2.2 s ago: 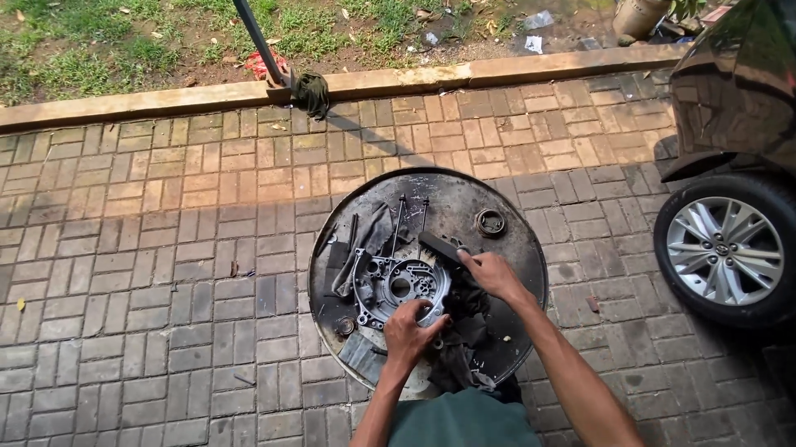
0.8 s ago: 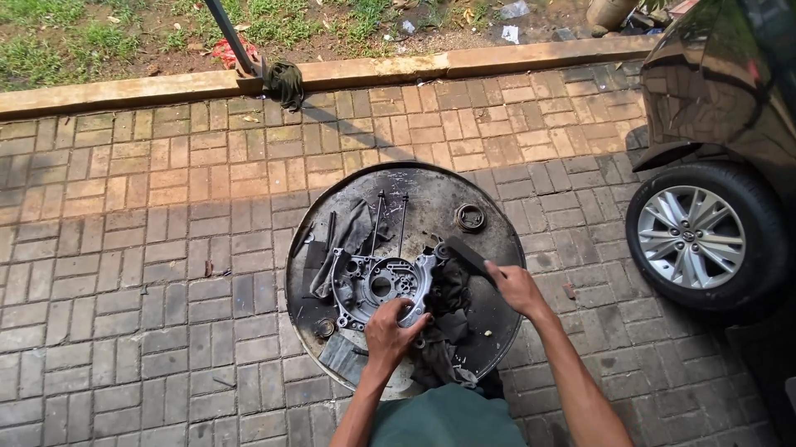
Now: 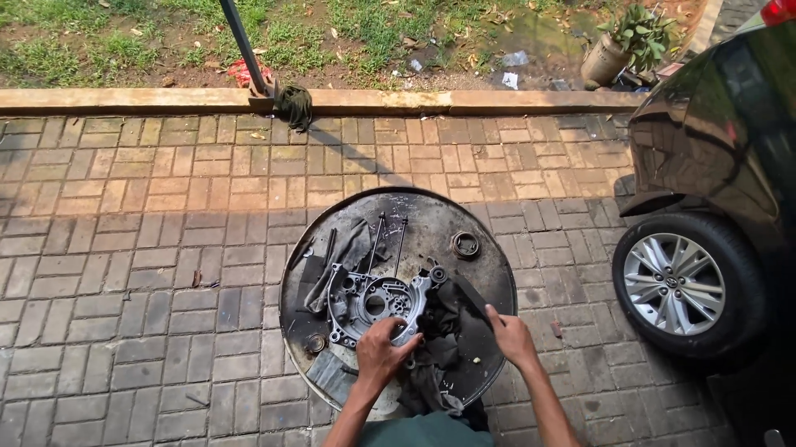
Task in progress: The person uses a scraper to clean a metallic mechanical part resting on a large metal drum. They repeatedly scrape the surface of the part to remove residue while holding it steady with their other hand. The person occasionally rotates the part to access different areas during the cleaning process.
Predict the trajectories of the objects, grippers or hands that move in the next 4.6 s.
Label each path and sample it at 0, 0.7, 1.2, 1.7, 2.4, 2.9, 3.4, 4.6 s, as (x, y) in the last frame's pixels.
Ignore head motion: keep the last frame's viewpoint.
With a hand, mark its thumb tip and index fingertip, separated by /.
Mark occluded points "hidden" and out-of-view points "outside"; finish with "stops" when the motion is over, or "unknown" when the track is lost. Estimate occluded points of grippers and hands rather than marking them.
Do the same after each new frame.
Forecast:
black wire brush: (476, 300) (491, 352) (431, 290) (443, 300) (462, 284) (427, 271) (438, 288) (440, 287)
right hand: (488, 307)/(507, 330) (505, 354)/(500, 362) (438, 306)/(442, 311) (452, 320)/(465, 338) (468, 300)/(477, 297) (436, 287)/(432, 262) (446, 310)/(444, 283) (452, 312)/(445, 286)

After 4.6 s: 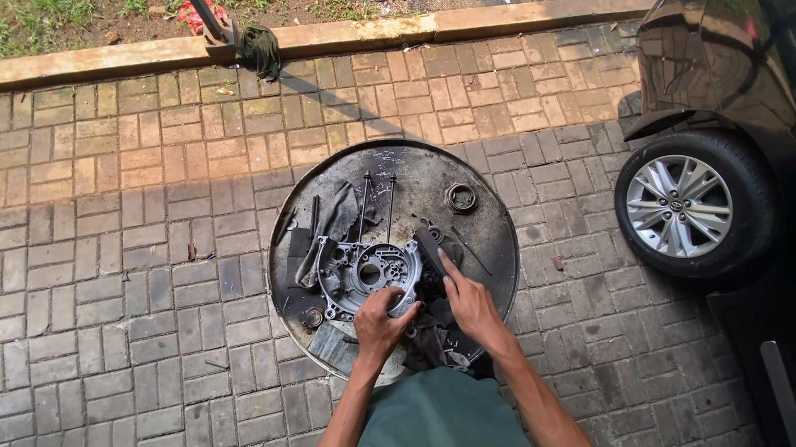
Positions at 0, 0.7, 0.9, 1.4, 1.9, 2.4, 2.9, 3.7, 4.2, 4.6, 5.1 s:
black wire brush: (434, 255) (425, 264) (430, 251) (422, 266) (425, 237) (422, 228) (424, 247) (413, 227) (423, 246) (422, 246) (406, 231)
right hand: (449, 280)/(440, 253) (438, 290)/(425, 265) (442, 277)/(432, 252) (436, 291)/(424, 265) (436, 261)/(429, 235) (430, 249)/(424, 223) (438, 270)/(428, 246) (427, 247)/(417, 225) (438, 269)/(428, 242) (441, 267)/(429, 242) (418, 254)/(407, 232)

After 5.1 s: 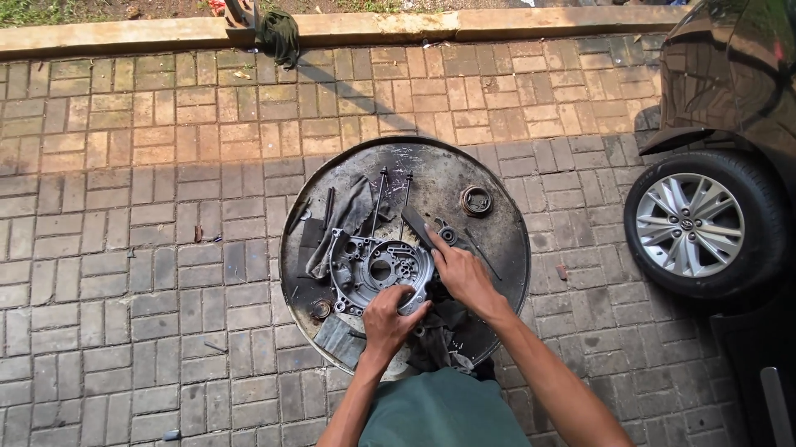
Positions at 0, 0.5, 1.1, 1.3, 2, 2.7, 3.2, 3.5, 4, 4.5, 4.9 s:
black wire brush: (423, 231) (442, 248) (446, 256) (434, 227) (440, 224) (434, 229) (438, 251) (429, 242) (429, 231) (440, 263) (427, 235)
right hand: (434, 255)/(424, 233) (455, 275)/(447, 246) (462, 283)/(453, 255) (448, 245)/(440, 222) (452, 244)/(443, 223) (449, 249)/(442, 224) (451, 276)/(442, 249) (440, 264)/(431, 238) (441, 252)/(432, 229) (457, 288)/(445, 260) (442, 259)/(430, 234)

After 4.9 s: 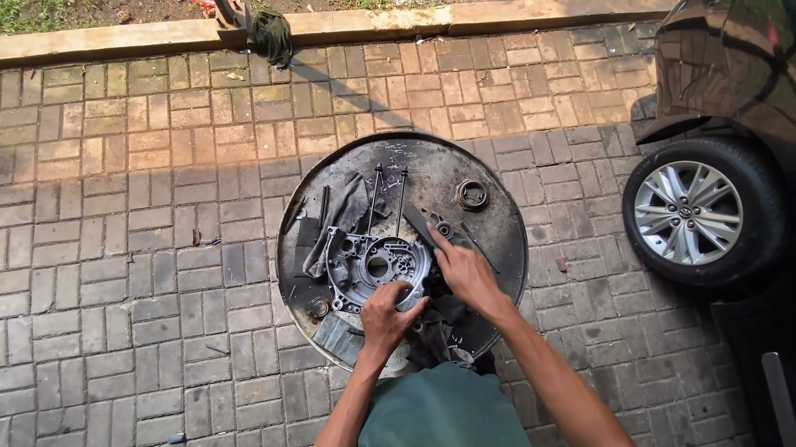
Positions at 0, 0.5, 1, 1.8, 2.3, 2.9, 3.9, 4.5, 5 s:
black wire brush: (423, 230) (440, 222) (449, 240) (447, 240) (453, 234) (439, 223) (442, 248) (448, 255) (435, 244)
right hand: (438, 254)/(427, 229) (452, 244)/(443, 220) (463, 264)/(456, 237) (463, 266)/(456, 239) (465, 257)/(461, 232) (451, 245)/(445, 220) (456, 273)/(447, 245) (465, 284)/(454, 255) (455, 267)/(443, 242)

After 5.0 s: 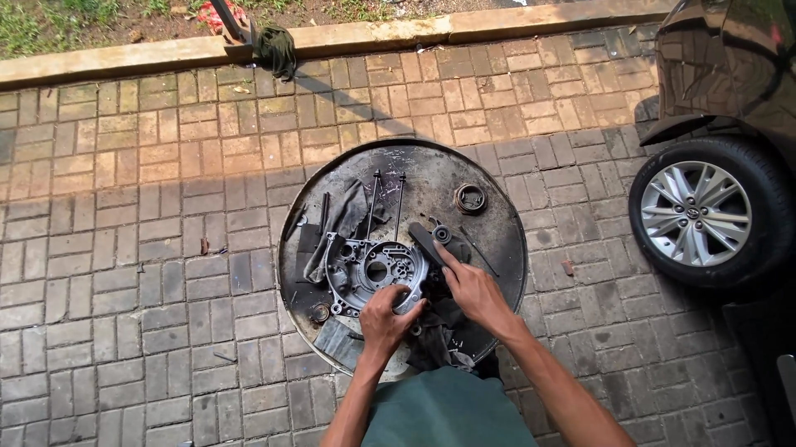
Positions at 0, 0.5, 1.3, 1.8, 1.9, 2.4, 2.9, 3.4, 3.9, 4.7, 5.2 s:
black wire brush: (429, 247) (405, 229) (424, 239) (410, 230) (418, 236) (406, 229) (424, 245) (442, 250) (442, 231) (410, 236) (496, 264)
right hand: (449, 270)/(437, 246) (418, 249)/(407, 230) (446, 260)/(432, 235) (426, 251)/(415, 232) (440, 255)/(427, 233) (422, 249)/(411, 229) (442, 267)/(433, 238) (460, 275)/(450, 246) (451, 253)/(452, 226) (432, 235)/(451, 258) (515, 275)/(506, 305)

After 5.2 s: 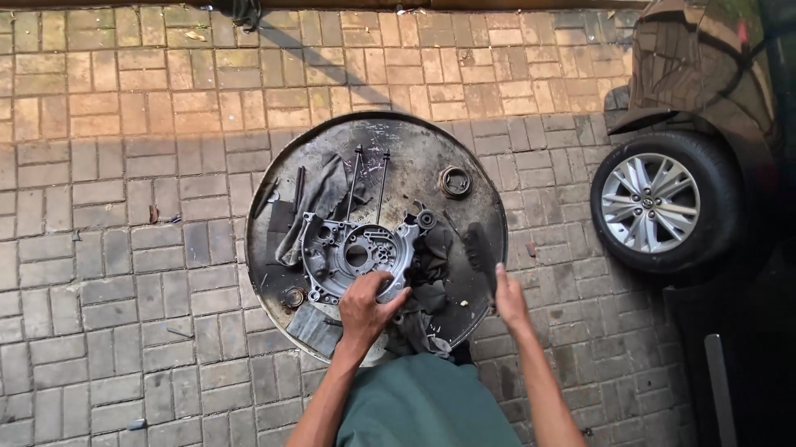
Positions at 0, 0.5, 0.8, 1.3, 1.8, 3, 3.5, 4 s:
black wire brush: (483, 253) (424, 312) (445, 289) (452, 259) stops
dirty grey rag: (417, 327) (417, 327) (417, 327) (417, 327) (445, 322) (419, 241) (423, 287) (470, 273)
right hand: (499, 264)/(488, 293) (425, 340)/(425, 327) (443, 318)/(456, 304) (437, 317)/(437, 308) (444, 330)/(449, 329) (413, 239)/(406, 214) (428, 287)/(416, 283) (471, 255)/(476, 258)

